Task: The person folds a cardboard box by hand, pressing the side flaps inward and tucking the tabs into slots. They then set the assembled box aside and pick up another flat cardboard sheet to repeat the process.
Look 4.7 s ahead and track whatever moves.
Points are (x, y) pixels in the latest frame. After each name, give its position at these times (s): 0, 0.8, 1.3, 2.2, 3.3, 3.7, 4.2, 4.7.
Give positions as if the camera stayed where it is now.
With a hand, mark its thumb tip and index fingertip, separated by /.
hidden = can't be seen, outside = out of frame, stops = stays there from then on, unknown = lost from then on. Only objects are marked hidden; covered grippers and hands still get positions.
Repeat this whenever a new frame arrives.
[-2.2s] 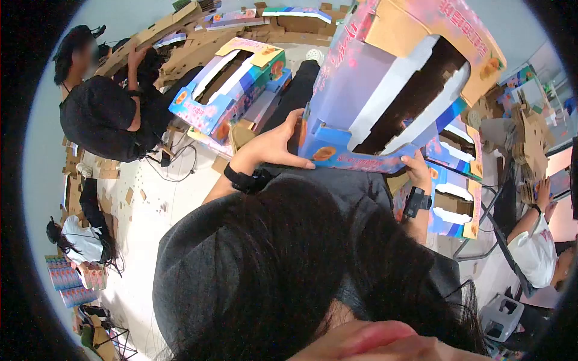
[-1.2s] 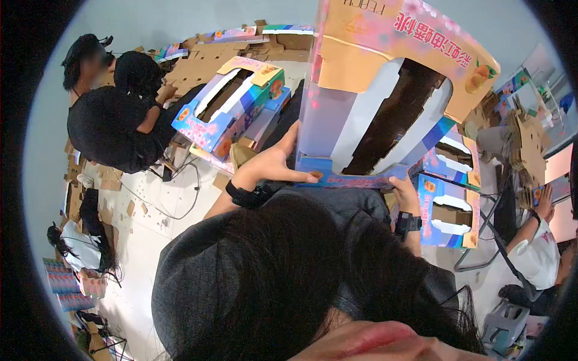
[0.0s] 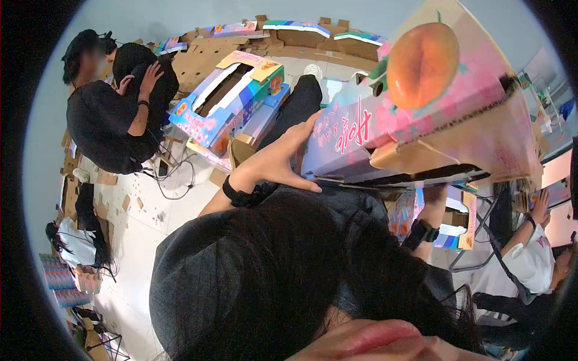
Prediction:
colorful peach-print cardboard box: (415, 126) (405, 111) (398, 109) (377, 102) (392, 95) (433, 117) (454, 145) (448, 151)
left hand: (314, 196)/(319, 112) (317, 169)/(304, 69) (353, 113)/(333, 43) (317, 109)/(299, 69) (311, 159)/(307, 109) (280, 125)/(284, 115) (294, 138)/(297, 129) (298, 141)/(302, 133)
right hand: (441, 179)/(433, 163) (454, 172)/(447, 144) (453, 155)/(465, 146) (360, 155)/(376, 157) (380, 142)/(384, 147) (437, 123)/(439, 133) (452, 138)/(455, 147) (424, 162)/(447, 147)

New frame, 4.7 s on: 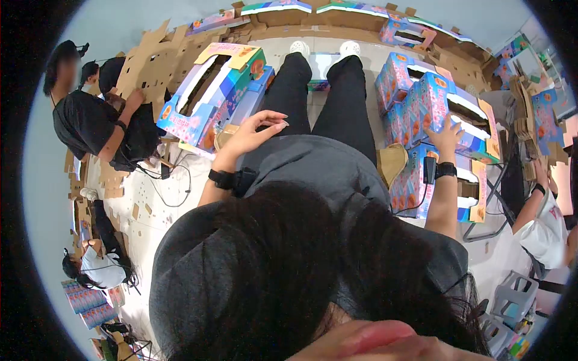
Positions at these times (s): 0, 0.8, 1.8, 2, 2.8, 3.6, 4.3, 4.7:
colorful peach-print cardboard box: (450, 117) (442, 112) (428, 113) (427, 115) (453, 157) stops
colorful peach-print cardboard box: (212, 92) (212, 92) (227, 49) (278, 61) (309, 83) (311, 95) (314, 94) (317, 99)
left hand: (280, 127)/(284, 117) (239, 107)/(232, 88) (226, 105)/(200, 78) (251, 127)/(232, 85) (296, 138)/(292, 80) (310, 170)/(310, 120) (292, 157)/(314, 115) (246, 95)/(291, 97)
right hand: (426, 130)/(449, 113) (418, 125)/(437, 109) (402, 117)/(402, 99) (396, 108)/(396, 92) (336, 112)/(346, 93) (364, 109)/(371, 92) (396, 89)/(417, 82) (392, 83)/(414, 78)

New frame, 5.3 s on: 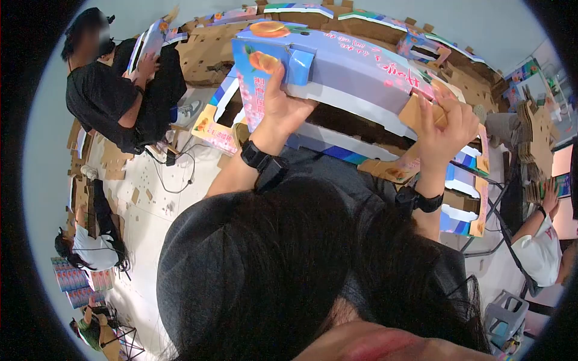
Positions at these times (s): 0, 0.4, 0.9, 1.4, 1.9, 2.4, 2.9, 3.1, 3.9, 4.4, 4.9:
colorful peach-print cardboard box: (348, 99) (349, 101) (347, 101) (343, 102) (343, 103) (341, 104) (334, 102) (337, 102) (343, 96) (340, 88) (341, 85)
left hand: (275, 63)/(302, 53) (276, 65)/(303, 51) (264, 70)/(300, 58) (252, 86)/(295, 69) (236, 115)/(301, 82) (236, 114)/(298, 80) (246, 105)/(298, 76) (246, 104)/(305, 78) (300, 70)/(346, 94) (336, 149)/(352, 103) (336, 149)/(347, 102)
right hand: (417, 98)/(437, 96) (418, 100)/(437, 98) (416, 104)/(436, 98) (422, 117)/(444, 109) (431, 155)/(454, 137) (441, 156)/(461, 135) (439, 147)/(459, 132) (433, 145)/(457, 128) (438, 78)/(452, 77) (406, 54)/(409, 48) (363, 134)/(371, 101)

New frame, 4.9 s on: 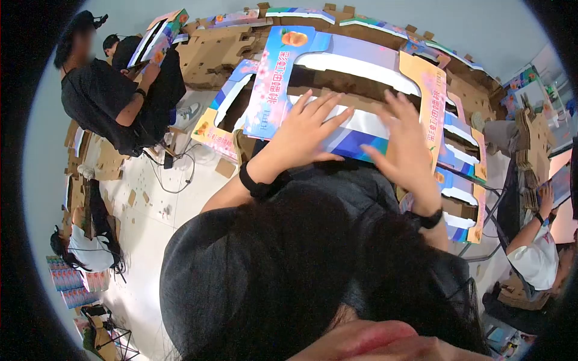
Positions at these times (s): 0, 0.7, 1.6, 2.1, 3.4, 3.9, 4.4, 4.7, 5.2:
colorful peach-print cardboard box: (348, 95) (347, 96) (376, 70) (388, 70) (334, 70) (362, 80) (356, 96) (355, 95) (355, 89)
left hand: (340, 158)/(353, 111) (343, 159)/(350, 113) (258, 94)/(186, 57) (269, 131)/(231, 58) (244, 118)/(247, 98) (278, 121)/(280, 98) (292, 110)/(287, 104) (292, 114)/(269, 80) (350, 154)/(356, 107)
right hand: (368, 144)/(378, 112) (363, 161)/(370, 115) (408, 141)/(399, 109) (447, 127)/(419, 107) (350, 173)/(384, 109) (395, 153)/(415, 113) (400, 143)/(396, 126) stops

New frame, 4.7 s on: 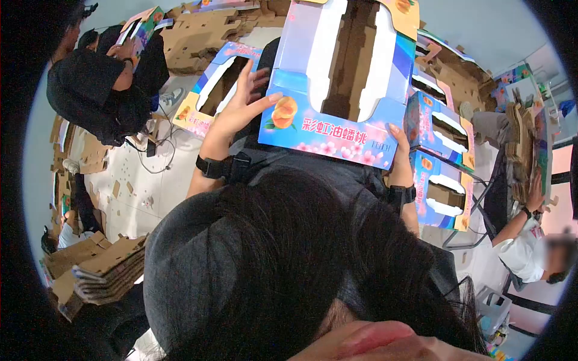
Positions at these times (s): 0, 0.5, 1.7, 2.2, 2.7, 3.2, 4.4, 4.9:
colorful peach-print cardboard box: (343, 77) (343, 71) (341, 73) (340, 93) (337, 101) (341, 105) (340, 95) (339, 86)
left hand: (276, 95)/(252, 61) (337, 138)/(344, 88) (321, 119)/(331, 96) (333, 131)/(332, 103) (336, 133)/(335, 107) (337, 133)/(337, 108) (326, 124)/(336, 102) (329, 126)/(337, 85)
right hand: (389, 127)/(384, 111) (388, 125)/(385, 108) (334, 250)/(312, 249) (314, 268)/(297, 267) (342, 271)/(336, 269) (305, 273)/(297, 273) (303, 223)/(310, 223) (421, 109)/(423, 100)

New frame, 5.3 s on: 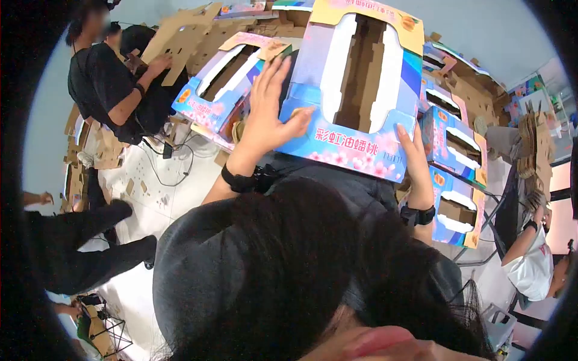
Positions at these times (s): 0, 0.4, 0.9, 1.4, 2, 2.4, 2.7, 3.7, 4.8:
colorful peach-print cardboard box: (354, 86) (356, 84) (355, 81) (355, 83) (356, 83) (355, 82) (356, 83) (372, 95) (380, 89)
left hand: (311, 111)/(286, 63) (290, 114)/(285, 90) (290, 113)/(295, 91) (290, 113)/(296, 92) (290, 110)/(294, 92) (291, 110)/(286, 99) (291, 109)/(292, 97) (303, 157)/(320, 136) (316, 160)/(323, 140)
right hand: (400, 125)/(403, 112) (401, 127)/(403, 112) (402, 127)/(405, 111) (402, 127)/(405, 112) (403, 126)/(407, 109) (403, 127)/(406, 114) (405, 126)/(404, 113) (425, 141)/(414, 133) (430, 140)/(414, 126)

